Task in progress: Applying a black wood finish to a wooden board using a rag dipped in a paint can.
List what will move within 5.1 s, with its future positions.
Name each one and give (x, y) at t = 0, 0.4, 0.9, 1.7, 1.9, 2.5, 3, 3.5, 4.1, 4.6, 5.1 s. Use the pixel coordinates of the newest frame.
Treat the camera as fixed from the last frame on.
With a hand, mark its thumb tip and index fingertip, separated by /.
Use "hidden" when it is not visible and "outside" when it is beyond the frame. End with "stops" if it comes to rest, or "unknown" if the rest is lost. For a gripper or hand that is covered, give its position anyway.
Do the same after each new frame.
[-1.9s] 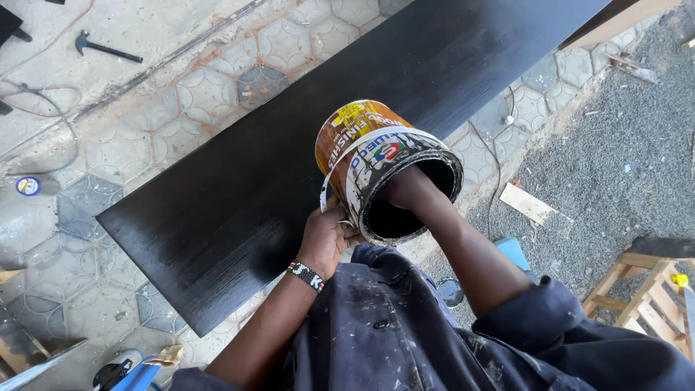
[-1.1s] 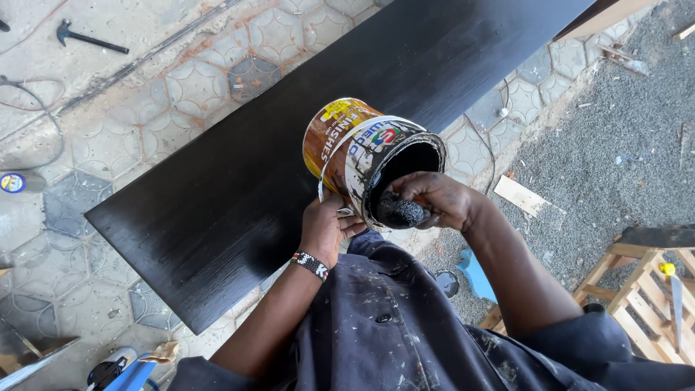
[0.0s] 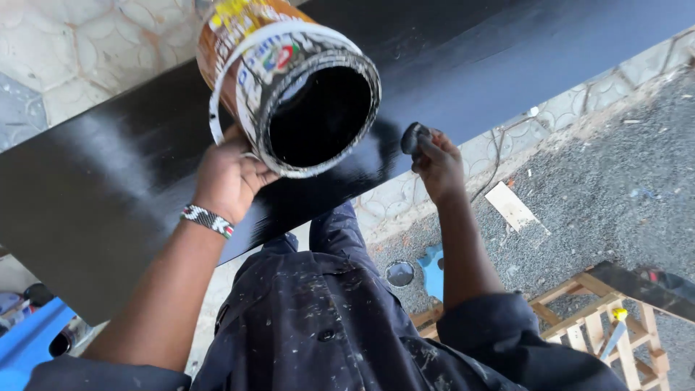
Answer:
orange and white wood finish can: (291, 81) (303, 67) (286, 75) (291, 73) (289, 71) (324, 51) (293, 46) (265, 47) (270, 135) (310, 188) (295, 183)
black-soaked rag: (415, 139) (402, 126) (428, 125) (306, 186) (414, 133) (299, 180) (502, 80) (276, 167) (332, 230) (332, 221) (332, 214)
left hand: (252, 137)/(259, 127) (262, 104)/(270, 99) (244, 119)/(255, 101) (248, 108)/(256, 92) (246, 115)/(251, 100) (278, 72)/(291, 59) (255, 87)/(264, 66) (210, 88)/(235, 83) (226, 173)/(230, 171) (252, 226)/(263, 212) (245, 223)/(246, 218)
right hand: (421, 140)/(421, 134) (404, 126)/(405, 120) (438, 123)/(433, 122) (312, 182)/(315, 183) (423, 125)/(421, 128) (300, 177)/(302, 185) (512, 81)/(507, 70) (272, 168)/(276, 165) (324, 244)/(333, 210) (301, 167)/(310, 156) (341, 202)/(338, 185)

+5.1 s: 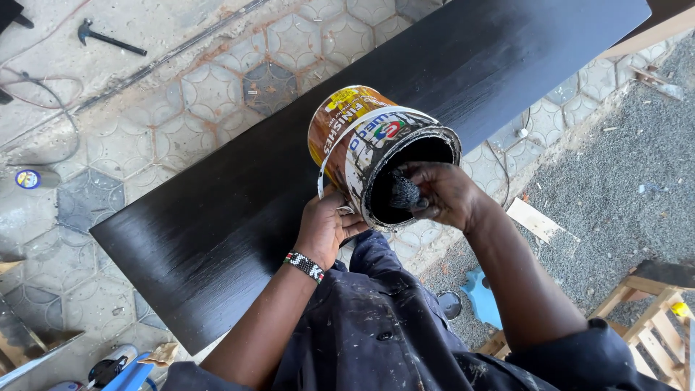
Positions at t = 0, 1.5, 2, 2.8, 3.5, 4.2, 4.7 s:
orange and white wood finish can: (383, 157) (338, 85) (346, 70) (350, 80) (341, 81) (340, 66) (339, 64)
black-soaked rag: (405, 192) (423, 128) (383, 165) (369, 182) (473, 103) (469, 94) (300, 200)
left hand: (349, 196)/(347, 194) (324, 122)/(322, 120) (323, 101)/(328, 92) (317, 103)/(321, 92) (314, 98)/(315, 95) (310, 81)/(316, 78) (303, 83)/(317, 78)
right hand: (411, 179)/(405, 169) (423, 127)/(424, 127) (383, 165)/(381, 164) (370, 181)/(372, 179) (473, 106)/(473, 100) (478, 93)/(473, 86) (296, 198)/(297, 199)

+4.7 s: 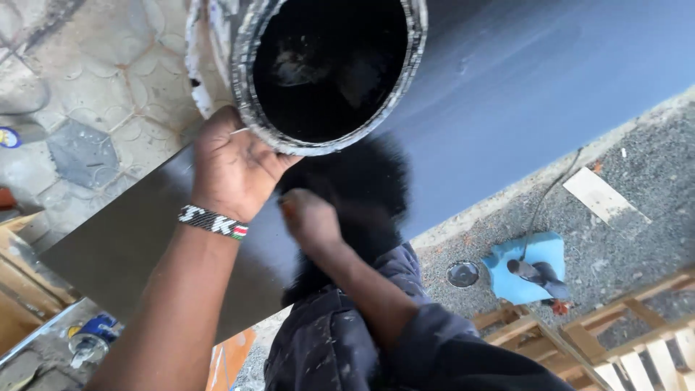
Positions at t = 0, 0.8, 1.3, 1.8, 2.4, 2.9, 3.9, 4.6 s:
orange and white wood finish can: (313, 60) (256, 93) (260, 193) (335, 317) (342, 340) (331, 332) (336, 299) (333, 301)
black-soaked rag: (287, 206) (394, 108) (390, 254) (387, 280) (383, 318) (365, 369) (375, 375) (366, 343)
left hand: (245, 109)/(274, 89) (211, 160)/(238, 135) (220, 237)/(231, 231) (278, 332)/(277, 343) (284, 363)/(284, 350) (283, 352)/(289, 353) (296, 335)/(299, 308) (298, 338)/(300, 313)
right hand: (282, 205)/(284, 204) (391, 110)/(388, 116) (386, 260)/(393, 236) (341, 334)/(335, 298) (386, 299)/(397, 303) (376, 367)/(362, 342) (384, 382)/(380, 358) (375, 352)/(378, 332)

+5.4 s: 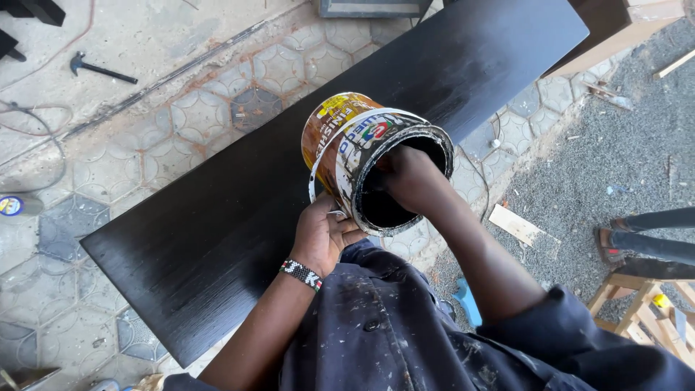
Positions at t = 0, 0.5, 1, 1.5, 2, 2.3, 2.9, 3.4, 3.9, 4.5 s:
orange and white wood finish can: (378, 163) (377, 162) (364, 161) (361, 161) (358, 158) (332, 143) (303, 80) (313, 66) (319, 64) (313, 55)
black-soaked rag: (384, 169) (384, 185) (379, 209) (393, 203) (383, 197) (405, 178) (393, 113) (337, 168) (434, 95) (428, 99)
left hand: (341, 194)/(337, 202) (339, 201)/(337, 201) (336, 194)/(334, 197) (334, 197)/(332, 197) (334, 193)/(332, 189) (317, 175)/(316, 175) (289, 110)/(292, 107) (297, 91)/(303, 91) (291, 82)/(297, 77) (288, 74)/(292, 69)
right hand: (388, 178)/(390, 172) (388, 168)/(396, 172) (392, 204)/(382, 187) (395, 191)/(386, 184) (387, 183)/(378, 183) (409, 170)/(392, 163) (391, 113)/(392, 108) (331, 163)/(334, 160) (438, 97)/(436, 93) (428, 97)/(426, 95)

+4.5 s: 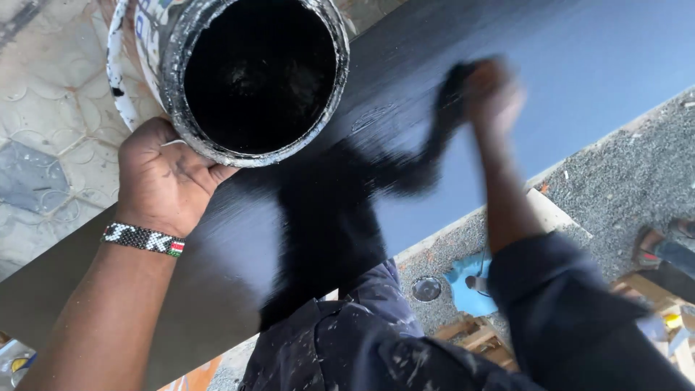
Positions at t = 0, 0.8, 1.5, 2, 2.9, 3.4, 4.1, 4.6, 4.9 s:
orange and white wood finish can: (239, 67) (228, 56) (220, 59) (220, 45) (200, 86) (252, 267) outside (298, 374) (327, 355)
black-soaked rag: (479, 78) (502, 56) (402, 101) (303, 151) (262, 185) (379, 355) (347, 374) (327, 387) outside
left hand: (182, 125)/(191, 111) (173, 112)/(190, 91) (156, 121)/(194, 104) (162, 112)/(201, 98) (152, 160)/(177, 151) (210, 301)/(216, 307) outside outside/(250, 379) (280, 387)/(282, 366)
right hand: (480, 75)/(479, 71) (507, 58)/(504, 43) (403, 101)/(406, 101) (302, 154)/(302, 152) (260, 186)/(264, 171) (381, 376)/(385, 333) (308, 328)/(323, 314) (342, 390)/(333, 371) (359, 389)/(351, 364)

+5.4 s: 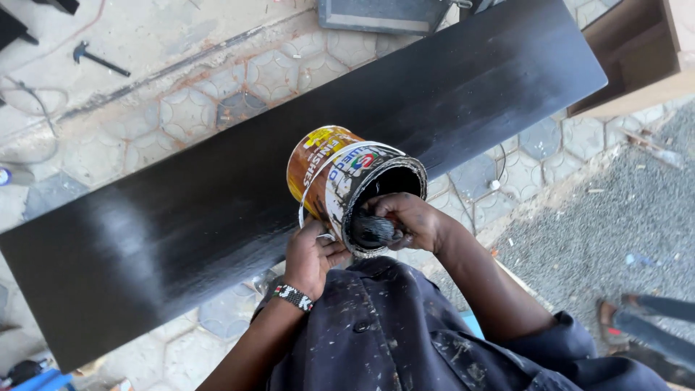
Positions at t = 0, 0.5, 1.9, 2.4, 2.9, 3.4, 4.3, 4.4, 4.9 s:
orange and white wood finish can: (356, 190) (349, 169) (381, 123) (397, 103) (395, 100) (405, 89) (408, 83) (408, 80) (379, 95)
black-soaked rag: (375, 229) (416, 196) (454, 159) (393, 202) (503, 142) (458, 167) (519, 130) (521, 130) (345, 203)
left hand: (327, 219)/(328, 223) (329, 200)/(329, 207) (362, 152)/(364, 146) (375, 117)/(374, 119) (379, 117)/(372, 115) (387, 105)/(390, 99) (389, 95)/(391, 94) (390, 94)/(389, 96) (346, 116)/(358, 117)
right hand: (373, 215)/(363, 206) (420, 183)/(403, 179) (449, 160)/(449, 157) (392, 207)/(390, 199) (509, 145)/(510, 142) (461, 168)/(456, 169) (523, 134)/(529, 134) (517, 135)/(520, 135) (342, 206)/(347, 195)

